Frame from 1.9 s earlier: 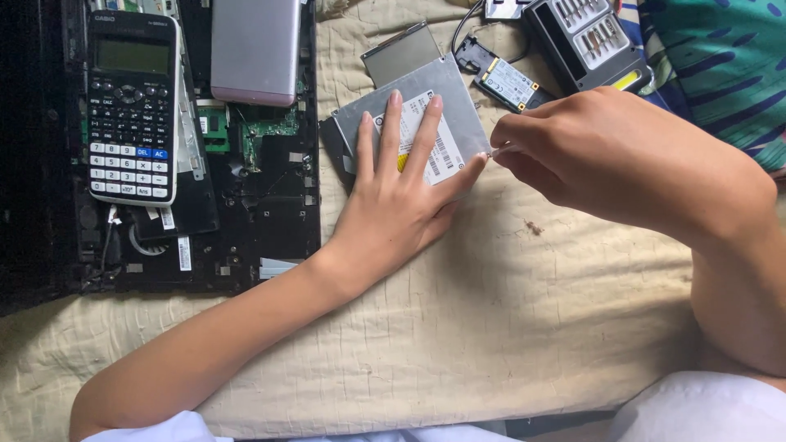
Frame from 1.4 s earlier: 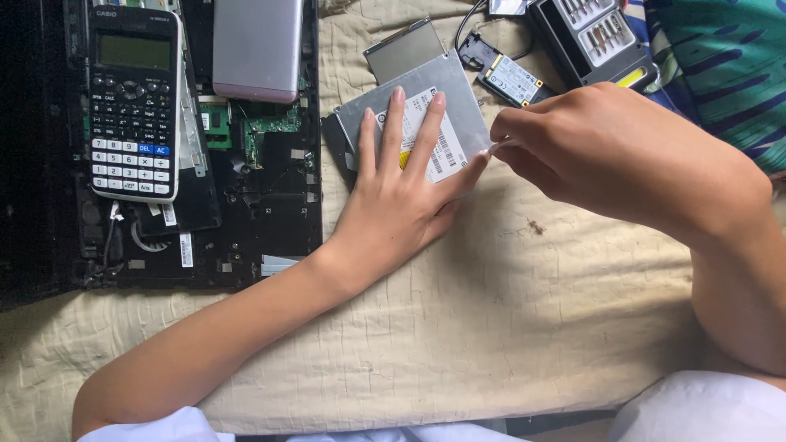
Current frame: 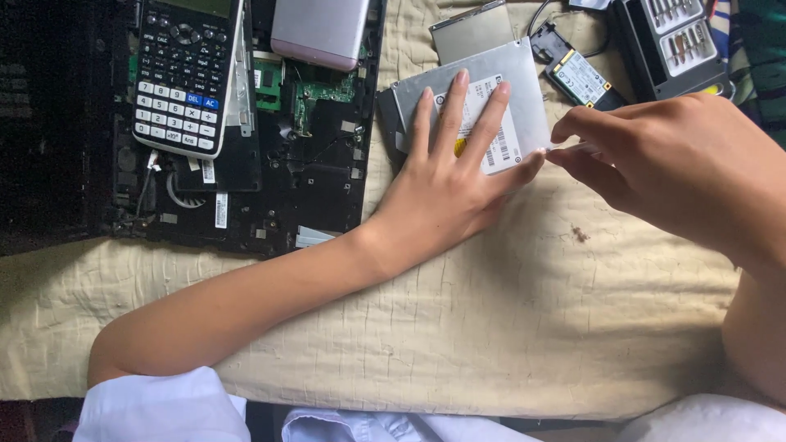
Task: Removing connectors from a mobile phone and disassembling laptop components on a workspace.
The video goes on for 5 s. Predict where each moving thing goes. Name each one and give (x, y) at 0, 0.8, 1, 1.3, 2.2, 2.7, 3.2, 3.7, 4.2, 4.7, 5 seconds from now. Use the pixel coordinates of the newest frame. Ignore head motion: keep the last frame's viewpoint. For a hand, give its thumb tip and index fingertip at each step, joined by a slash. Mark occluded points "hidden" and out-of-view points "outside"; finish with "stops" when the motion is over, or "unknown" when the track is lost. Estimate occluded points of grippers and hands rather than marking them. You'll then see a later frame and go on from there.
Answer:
right hand: (555, 156)/(583, 150) (564, 155)/(590, 151) (554, 161)/(580, 151) (560, 155)/(585, 153) (561, 153)/(588, 154) (562, 146)/(593, 155) (575, 162)/(545, 128) (562, 150)/(552, 122) (558, 152)/(579, 143) (578, 151)/(568, 146) (561, 146)/(595, 154)

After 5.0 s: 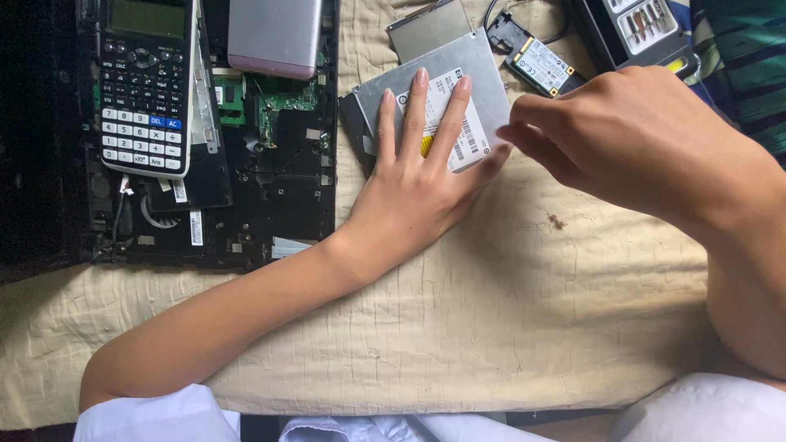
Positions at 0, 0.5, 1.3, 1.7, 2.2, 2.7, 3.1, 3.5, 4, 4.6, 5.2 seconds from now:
small white screwdriver: (529, 135) (530, 134) (527, 132) (526, 131) (536, 134) (537, 134) (528, 132) (534, 139) (528, 132) (539, 135) (545, 128)
right hand: (522, 134)/(556, 139) (529, 140)/(509, 119) (529, 142)/(557, 124) (531, 142)/(547, 113) (542, 151)/(550, 119) (533, 152)/(537, 110) (530, 143)/(541, 119) (523, 158)/(528, 113) (530, 136)/(532, 127) (545, 148)/(524, 123) (531, 135)/(523, 117)

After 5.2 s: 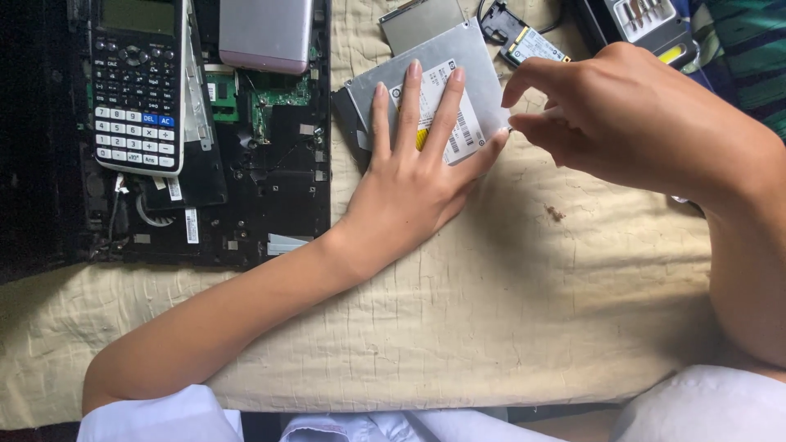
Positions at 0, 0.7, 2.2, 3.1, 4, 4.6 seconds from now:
small white screwdriver: (536, 120) (543, 112) (530, 124) (525, 127) (547, 116) (557, 109)
right hand: (522, 127)/(514, 109) (532, 130)/(523, 101) (540, 121)/(516, 137) (529, 116)/(507, 123) (536, 128)/(520, 130) (510, 113)/(524, 79)

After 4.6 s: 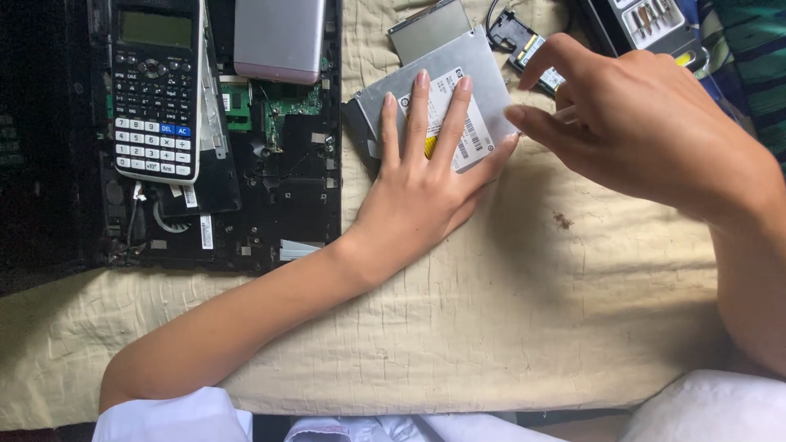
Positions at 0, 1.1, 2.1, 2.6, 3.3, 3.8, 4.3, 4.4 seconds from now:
small white screwdriver: (565, 114) (546, 110) (539, 122) (536, 134) (551, 120) (541, 136) (525, 137) (537, 139)
left hand: (489, 193)/(522, 134) (486, 201)/(521, 127) (493, 179)/(513, 129) (491, 184)/(513, 129) (479, 187)/(506, 126) (481, 184)/(501, 128) stops
right hand: (519, 119)/(533, 85) (528, 120)/(535, 113) (530, 129)/(528, 119) (543, 139)/(536, 122) (547, 125)/(519, 127) (537, 137)/(532, 101) (523, 127)/(535, 102) (519, 147)/(527, 102)

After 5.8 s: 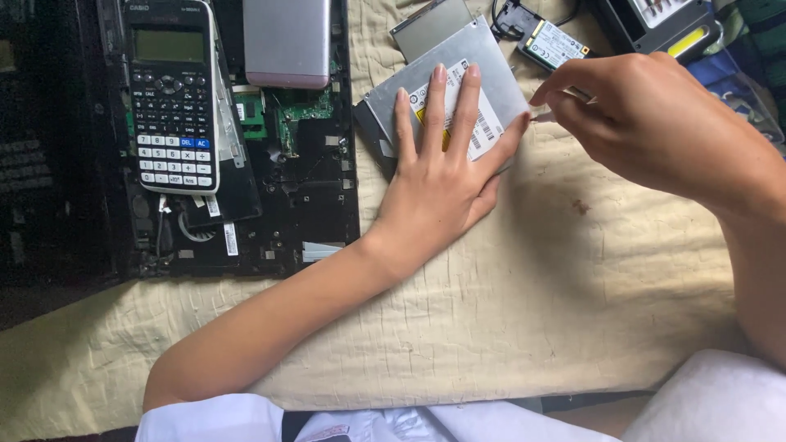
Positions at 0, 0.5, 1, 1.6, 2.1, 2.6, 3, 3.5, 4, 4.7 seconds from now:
small white screwdriver: (550, 117) (636, 103) (579, 178) (525, 176) stops
left hand: (500, 178)/(529, 112) (503, 179)/(539, 105) (495, 171)/(537, 100) (533, 176)/(533, 170) (540, 207)/(547, 197) (542, 224)/(556, 201) (544, 233)/(562, 206) (547, 280)/(588, 184) (560, 273)/(572, 171) (552, 265)/(572, 203)
right hand: (559, 99)/(539, 114) (647, 116)/(641, 111) (556, 197)/(554, 185) (540, 201)/(539, 184) (556, 205)/(550, 189) (571, 198)/(556, 191) (574, 194)/(565, 184) (600, 185)/(588, 178) (616, 162)/(606, 150) (577, 184)/(581, 178)

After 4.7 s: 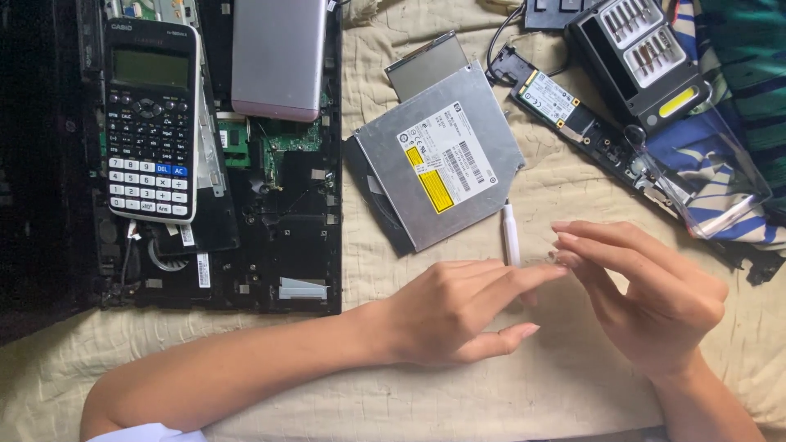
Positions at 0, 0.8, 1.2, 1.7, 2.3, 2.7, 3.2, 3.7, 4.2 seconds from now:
left hand: (535, 330)/(557, 272) (525, 313)/(545, 268) (464, 204)/(481, 162) stops
right hand: (562, 252)/(566, 246) (544, 254)/(542, 251) (534, 263)/(548, 271) (537, 252)/(522, 229) (534, 259)/(518, 233) stops

